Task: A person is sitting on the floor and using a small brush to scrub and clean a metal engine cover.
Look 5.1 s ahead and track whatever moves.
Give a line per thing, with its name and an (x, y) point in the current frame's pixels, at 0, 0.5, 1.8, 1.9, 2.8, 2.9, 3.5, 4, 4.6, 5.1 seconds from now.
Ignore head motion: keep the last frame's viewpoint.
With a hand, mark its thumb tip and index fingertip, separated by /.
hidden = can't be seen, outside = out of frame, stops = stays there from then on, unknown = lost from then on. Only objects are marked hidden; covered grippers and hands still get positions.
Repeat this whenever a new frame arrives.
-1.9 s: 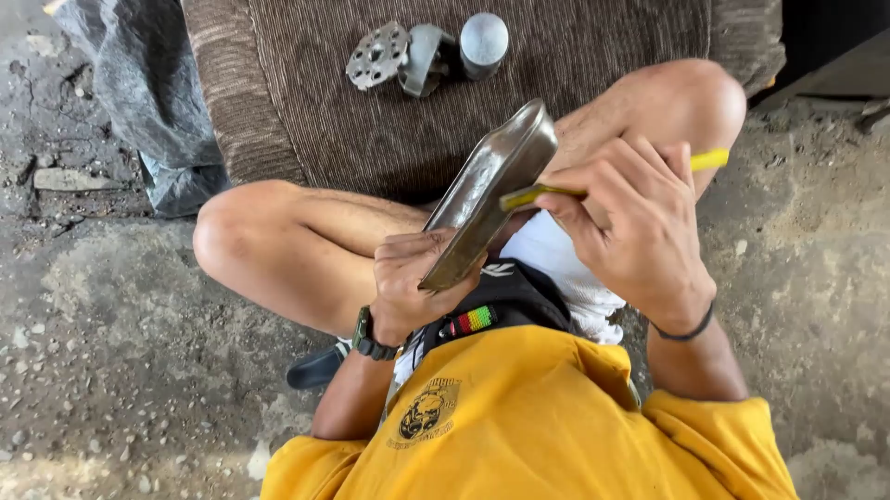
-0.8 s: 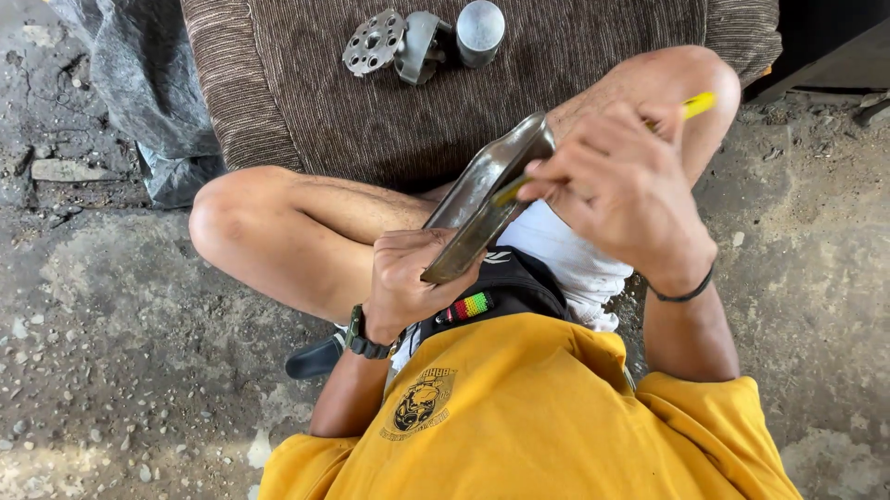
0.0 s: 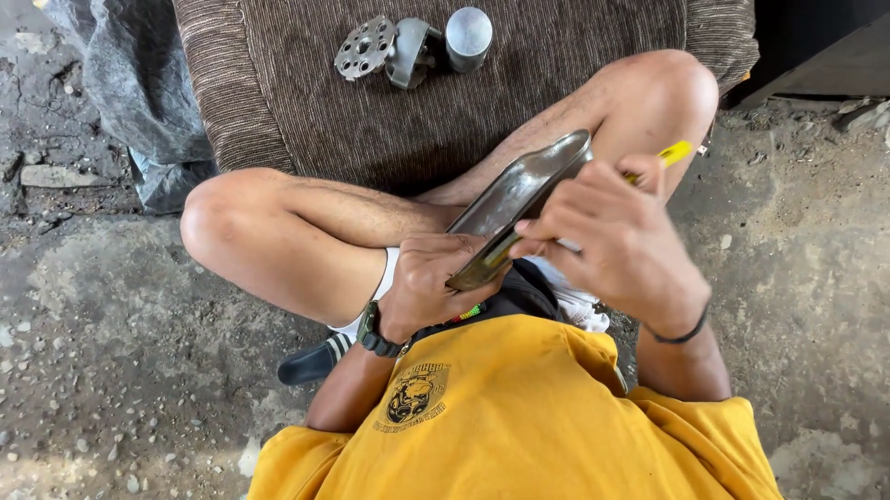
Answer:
metal engine cover: (515, 206) (521, 198) (500, 136) (497, 127) (482, 90) (478, 87) (467, 92) (471, 97) (450, 95) (448, 97)
small yellow brush: (587, 203) (615, 187) (638, 30) (615, 45) (562, 21) outside outside outside outside outside
left hand: (498, 274)/(492, 258) (503, 264)/(494, 252) (493, 195)/(480, 186) (492, 189)/(481, 180) (483, 149)/(464, 154) (478, 143)/(457, 156) (472, 152)/(454, 156) (474, 158)/(460, 145) (455, 150)/(439, 165) (456, 156)/(444, 157)
right hand: (511, 230)/(530, 237) (544, 205)/(538, 224) (530, 90)/(560, 82) (522, 80)/(536, 114) (476, 73)/(522, 78) (508, 31)/(536, 19) (497, 16)/(537, 5) (507, 15)/(542, 13) (480, 5)/outside (496, 6)/outside

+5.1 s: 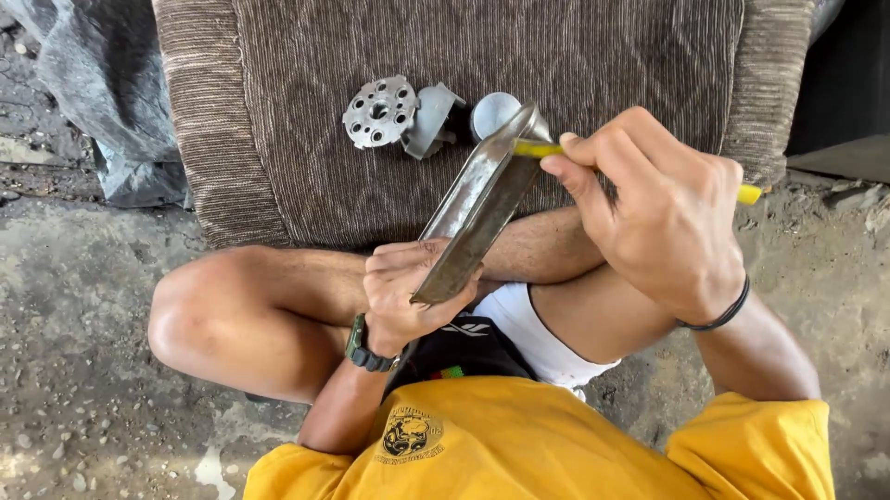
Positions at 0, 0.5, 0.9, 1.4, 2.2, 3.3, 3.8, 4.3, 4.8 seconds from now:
metal engine cover: (480, 206) (479, 207) (475, 211) (470, 207) (466, 207) (465, 203) (469, 196) (464, 189) (455, 178)
small yellow brush: (637, 171) (663, 94) (613, 121) (603, 110) (592, 113) (590, 113) (549, 170) (568, 197) (569, 183)
left hand: (478, 267)/(466, 269) (474, 264)/(460, 272) (474, 267)/(452, 278) (470, 261)/(450, 274) (467, 265)/(454, 271) (467, 263)/(446, 278) (465, 257)/(450, 262) (464, 254)/(445, 262) (454, 250)/(440, 253)
right hand: (553, 150)/(580, 150) (542, 123)/(574, 144) (524, 167)/(541, 171) (514, 168)/(535, 168) (503, 169)/(526, 166) (492, 175)/(515, 172) (469, 207)/(495, 210) (493, 199)/(503, 206) (499, 179)/(516, 168)

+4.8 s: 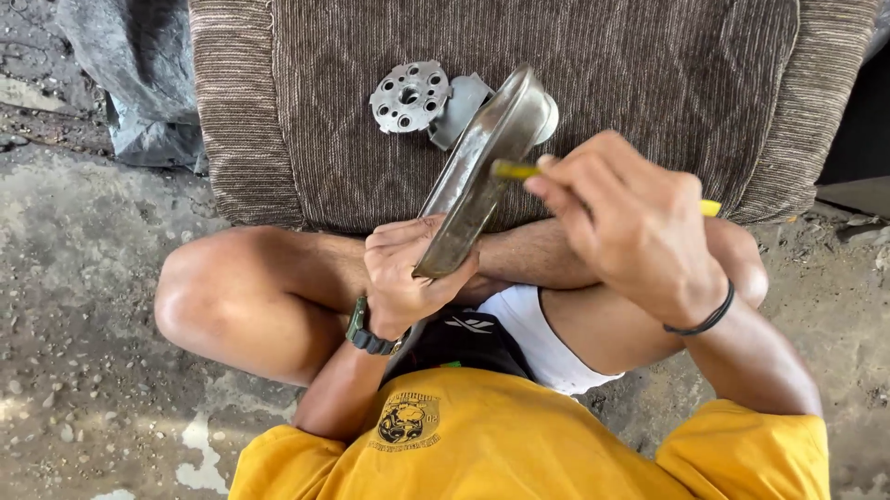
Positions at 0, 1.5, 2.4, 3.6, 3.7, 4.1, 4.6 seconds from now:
metal engine cover: (483, 172) (495, 195) (493, 204) (496, 197) (497, 197) (499, 205) (499, 213)
small yellow brush: (606, 189) (619, 189) (605, 169) (626, 159) (618, 176) (603, 184) (610, 185)
left hand: (474, 246)/(461, 248) (483, 263)/(467, 263) (487, 266)/(476, 257) (485, 263)/(481, 253) (487, 261)/(479, 251) (489, 265)/(484, 259) (488, 270)/(481, 261)
right hand: (534, 178)/(552, 169) (534, 171)/(567, 216) (522, 196)/(541, 213) (543, 172)/(544, 202) (559, 191)/(532, 207) (541, 207)/(537, 225) (527, 217)/(552, 226)

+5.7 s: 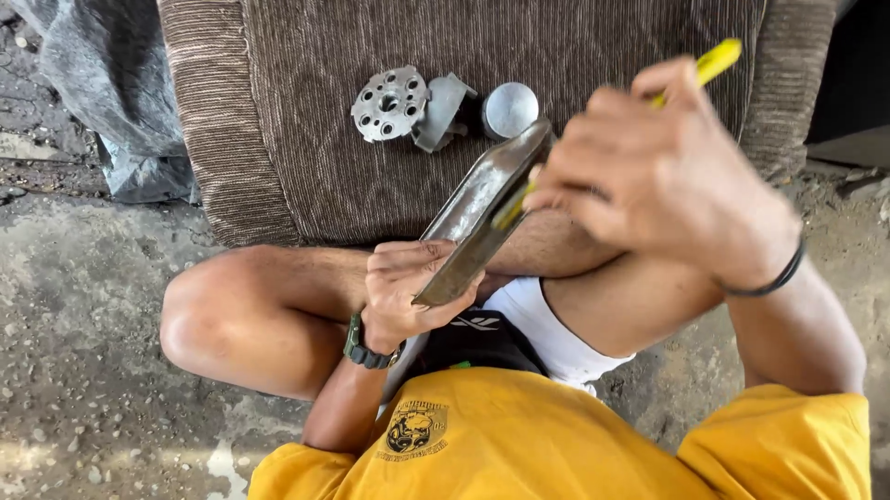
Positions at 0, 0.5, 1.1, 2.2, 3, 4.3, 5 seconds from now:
metal engine cover: (480, 212) (478, 210) (476, 208) (461, 175) (486, 185) (468, 202) (460, 204)
small yellow brush: (617, 136) (630, 113) (643, 110) (515, 209) hidden (557, 184) (552, 189)
left hand: (479, 272)/(470, 261) (478, 266)/(465, 269) (473, 266)/(462, 263) (475, 228)/(459, 220) (476, 245)/(489, 190) (382, 203)/(446, 134) (395, 223)/(449, 180)
right hand: (527, 178)/(553, 189) (541, 158)/(565, 164) (542, 133)/(565, 143) (493, 203)/(498, 198) (527, 175)/(490, 143) (493, 241)/(473, 168) (480, 243)/(461, 188)

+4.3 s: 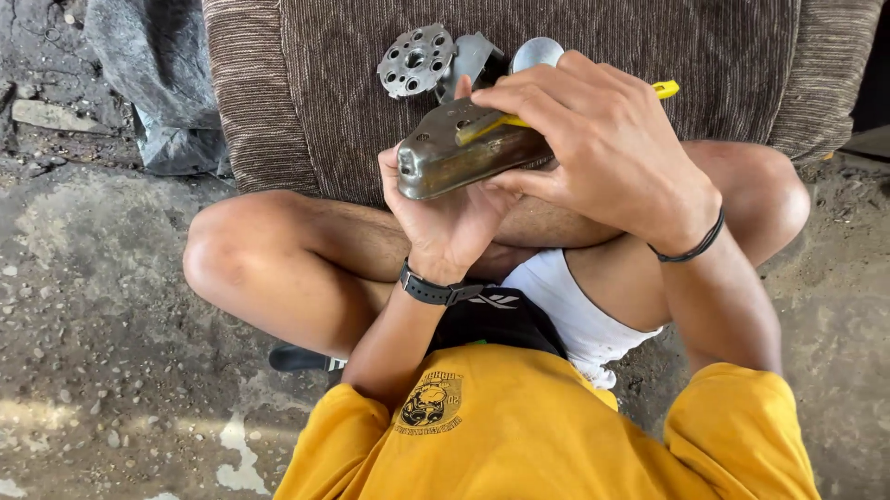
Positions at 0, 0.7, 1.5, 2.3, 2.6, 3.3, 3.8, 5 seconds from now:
metal engine cover: (480, 142) (472, 146) (463, 133) (473, 139) (475, 139) (470, 143) (475, 147) (466, 148)
small yellow brush: (567, 114) (562, 122) (601, 97) (600, 109) (609, 100) (580, 123) (600, 109) (541, 151)
left hand: (397, 145)/(462, 81) (409, 168)/(463, 130) (399, 164)/(435, 130) (403, 169)/(446, 139) (404, 170)/(442, 139) (405, 172)/(442, 138) (405, 177)/(446, 145) (401, 178)/(439, 142)
right hand: (503, 178)/(485, 94) (490, 183)/(474, 121) (505, 121)/(536, 119) (493, 145)/(530, 145) (497, 136)/(553, 136) (478, 169)/(520, 158) (501, 153)/(539, 141) (461, 193)/(500, 196)

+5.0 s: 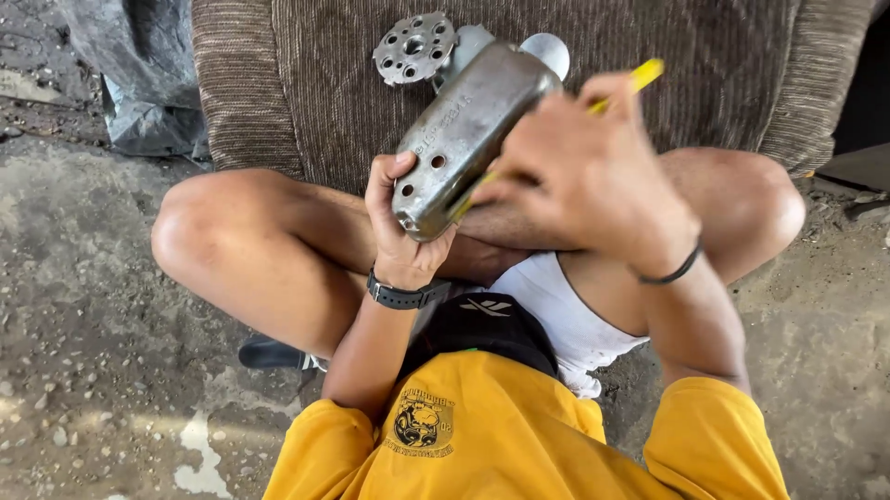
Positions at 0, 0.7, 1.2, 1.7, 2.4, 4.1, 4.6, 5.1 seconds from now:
metal engine cover: (473, 137) (472, 134) (477, 137) (473, 133) (480, 133) (487, 104) (485, 103) (496, 114)
small yellow brush: (556, 143) (597, 112) (553, 153) (610, 99) (627, 98) hidden hidden hidden
left hand: (404, 164)/(445, 130) (400, 163)/(438, 129) (407, 161)/(446, 132) (402, 164)/(433, 139) (409, 161)/(444, 127) (429, 118)/(458, 102) (427, 116)/(457, 101) (431, 127)/(464, 105)
right hand: (470, 182)/(510, 188) (496, 151)/(543, 141) (465, 196)/(503, 182) (506, 147)/(561, 136) (515, 141)/(565, 130) unknown

